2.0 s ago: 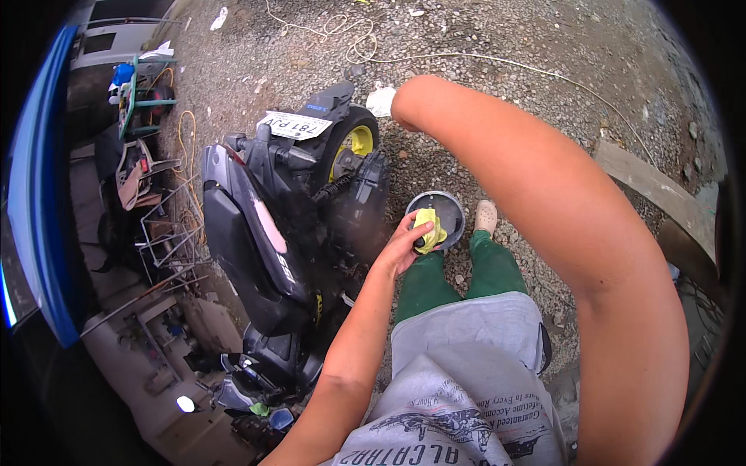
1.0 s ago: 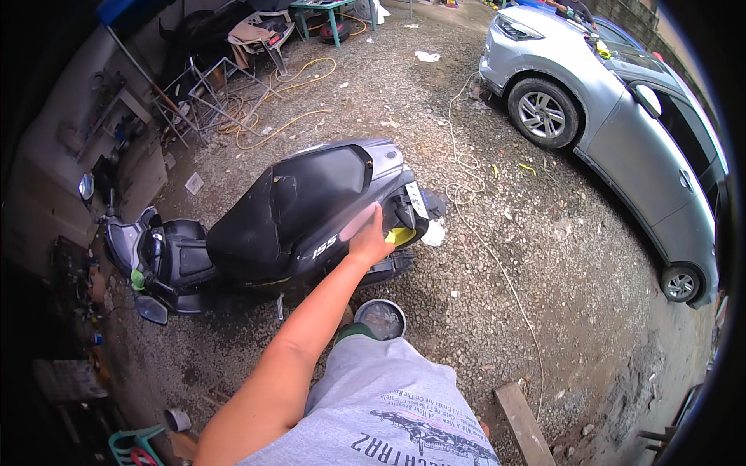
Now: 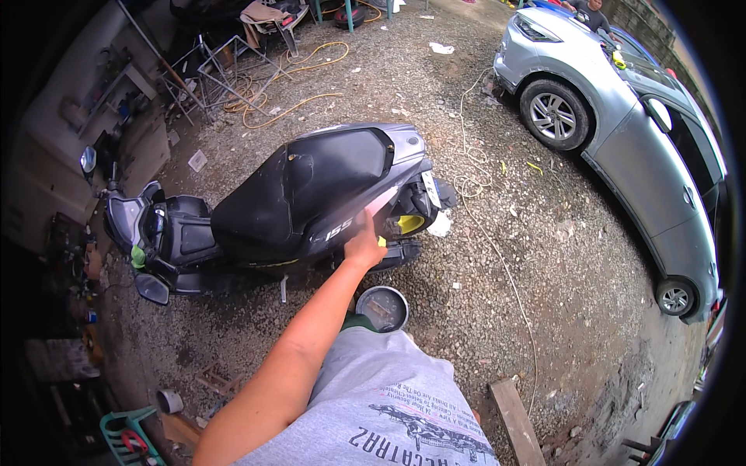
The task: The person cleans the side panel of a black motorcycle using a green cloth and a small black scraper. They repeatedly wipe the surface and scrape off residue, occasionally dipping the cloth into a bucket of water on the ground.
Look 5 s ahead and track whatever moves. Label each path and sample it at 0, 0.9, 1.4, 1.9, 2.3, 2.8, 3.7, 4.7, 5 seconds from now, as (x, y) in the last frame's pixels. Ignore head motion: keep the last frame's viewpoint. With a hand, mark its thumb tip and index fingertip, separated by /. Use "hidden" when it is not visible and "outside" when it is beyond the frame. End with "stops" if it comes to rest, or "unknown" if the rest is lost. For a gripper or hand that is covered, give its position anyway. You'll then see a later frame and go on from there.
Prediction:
yellow-green and gray cloth: (381, 242) (407, 229) (376, 230) (397, 153) (411, 174) (412, 191) stops
small black scraper: hidden hidden (464, 376) (403, 225) (399, 210) hidden hidden (387, 212) (386, 212)
left hand: (384, 250)/(362, 208) (406, 237)/(395, 196) (383, 227)/(379, 218) (383, 128)/(406, 146) (420, 162)/(433, 176) (413, 189)/(431, 193) (422, 183)/(430, 185) (422, 179)/(431, 181) (422, 185)/(429, 185)
right hand: (457, 412)/(462, 415) (462, 411)/(466, 412) (457, 376)/(456, 377) (395, 219)/(398, 221) (394, 198)/(398, 205) (394, 202)/(403, 203) (398, 196)/(402, 200) (390, 202)/(395, 203) (387, 202)/(395, 201)

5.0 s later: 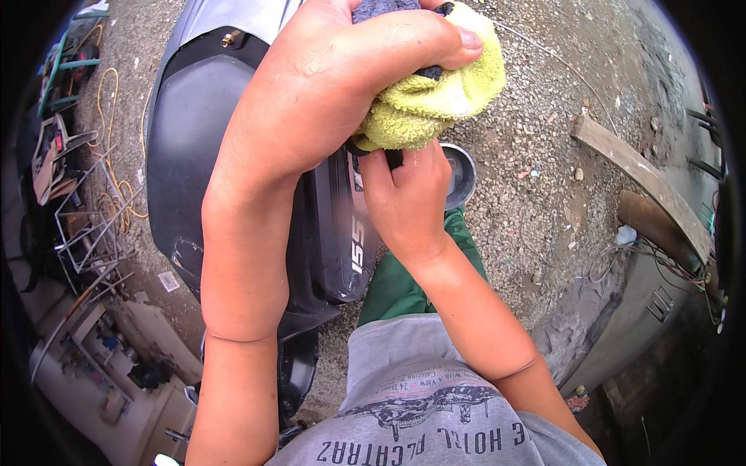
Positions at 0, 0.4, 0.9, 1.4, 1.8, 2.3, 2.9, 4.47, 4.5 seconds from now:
yellow-green and gray cloth: (428, 79) (411, 75) (397, 57) (388, 69) (397, 76) (379, 62) (388, 56) (434, 76) (436, 80)
small black scraper: (393, 157) (393, 146) (393, 133) (401, 104) (390, 133) (403, 96) (399, 122) (386, 172) (387, 163)
left hand: (463, 29)/(456, 10) outside outside outside outside outside outside (455, 10)/(454, 1) (457, 12)/(455, 3)
right hand: (365, 136)/(378, 115) (371, 103)/(383, 91) (365, 115)/(387, 117) (365, 90)/(387, 96) (364, 114)/(383, 116) (365, 92)/(386, 95) (368, 112)/(387, 114) (362, 155)/(381, 154) (363, 151)/(382, 149)

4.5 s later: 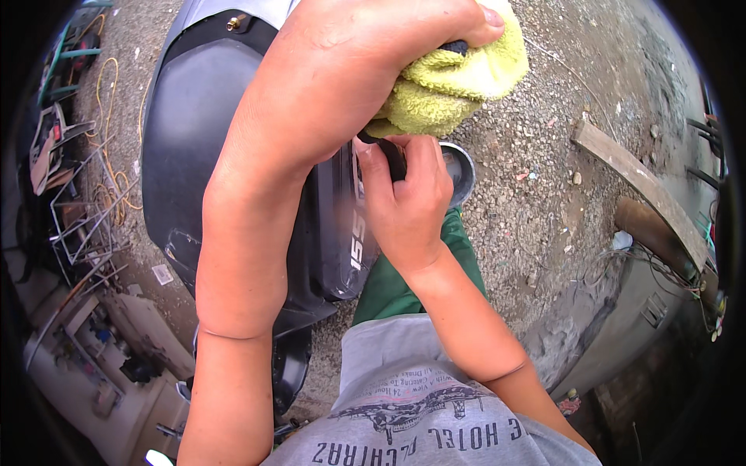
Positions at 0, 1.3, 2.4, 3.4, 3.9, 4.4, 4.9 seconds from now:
yellow-green and gray cloth: (450, 70) (443, 74) (433, 152) (433, 224) (432, 245) (527, 338) (523, 340)
small black scraper: (390, 157) (388, 187) (555, 213) (589, 262) (587, 233) (560, 284) (552, 291)
left hand: (477, 2)/outside outside (404, 163)/(442, 145) (421, 170)/(331, 135) (424, 224)/(351, 195) (538, 322)/(537, 304) (538, 321)/(525, 313)
right hand: (366, 145)/(386, 143) (362, 179)/(380, 175) (547, 209)/(554, 209) (583, 265)/(588, 262) (585, 236)/(586, 224) (590, 239)/(555, 270) (568, 293)/(551, 265)

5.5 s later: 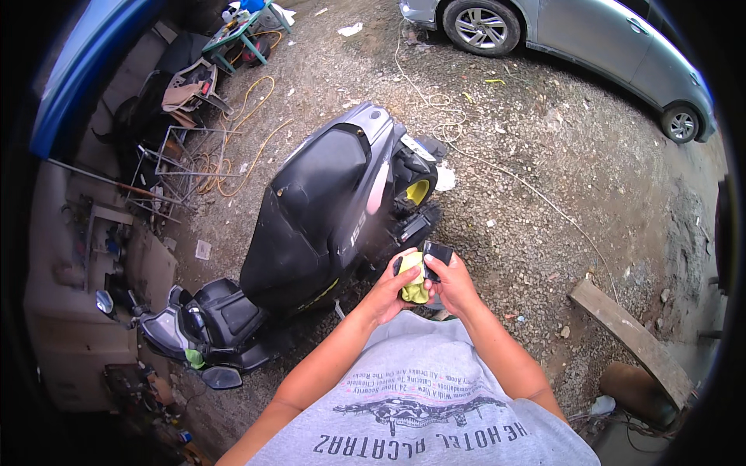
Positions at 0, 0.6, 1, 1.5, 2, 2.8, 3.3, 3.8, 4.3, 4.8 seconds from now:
yellow-green and gray cloth: (411, 277) (353, 176) (368, 183) (364, 185) (382, 189) (369, 178) (376, 187) (368, 169) (364, 169) (362, 159)
small black scraper: (437, 256) (382, 200) (393, 208) (390, 207) (391, 201) (392, 191) stops
left hand: (416, 268)/(418, 252) (364, 171)/(367, 162) (376, 184)/(382, 172) (377, 177)/(378, 172) (388, 175)/(389, 172) (376, 159)/(382, 170) (382, 164)/(389, 176) (367, 141)/(380, 159) (363, 143)/(379, 163) (354, 133)/(374, 151)
right hand: (428, 256)/(425, 256) (374, 205)/(377, 204) (384, 209)/(387, 206) (378, 206)/(384, 203) (382, 198)/(381, 193) (377, 198)/(389, 203) (380, 197)/(379, 185) (380, 196)/(382, 193) (382, 194)/(387, 190) (375, 199)/(386, 197)

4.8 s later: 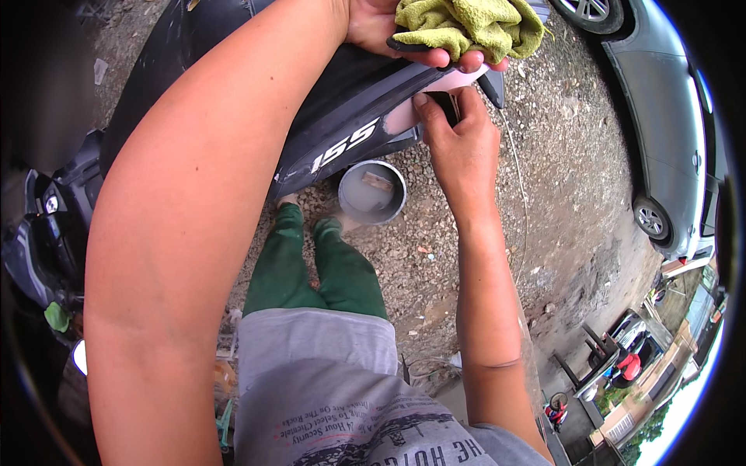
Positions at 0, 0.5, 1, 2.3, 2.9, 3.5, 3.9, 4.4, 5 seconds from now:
small black scraper: (443, 107) (446, 103) (430, 109) (447, 100) (439, 109) (435, 111) (439, 107) (420, 119) (445, 103)
right hand: (410, 104)/(428, 109) (422, 92)/(436, 97) (410, 101)/(426, 105) (422, 93)/(436, 100) (411, 102)/(429, 111) (414, 102)/(431, 103) (416, 97)/(433, 102) (403, 111)/(423, 116) (417, 98)/(434, 104)

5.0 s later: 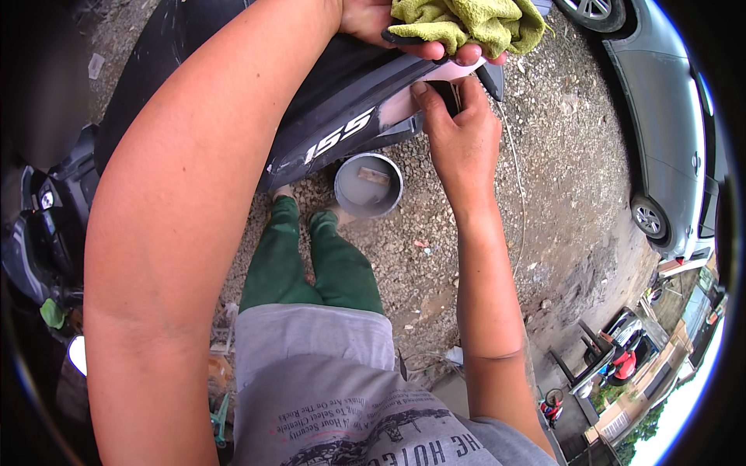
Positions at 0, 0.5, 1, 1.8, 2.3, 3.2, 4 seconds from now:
yellow-green and gray cloth: (466, 21) (464, 21) (463, 24) (440, 17) (444, 18) (440, 26) (441, 25)
small black scraper: (444, 96) (437, 98) (439, 97) (433, 107) (426, 110) (420, 113) (441, 97)
left hand: outside/(522, 39) outside/(520, 40) outside/(519, 38) outside/(496, 38) outside/(518, 31) outside/(509, 45) outside/(508, 47)
right hand: (415, 89)/(433, 96) (413, 86)/(430, 94) (415, 89)/(432, 99) (424, 93)/(424, 101) (426, 94)/(427, 107) (417, 95)/(427, 110) (435, 84)/(448, 99)

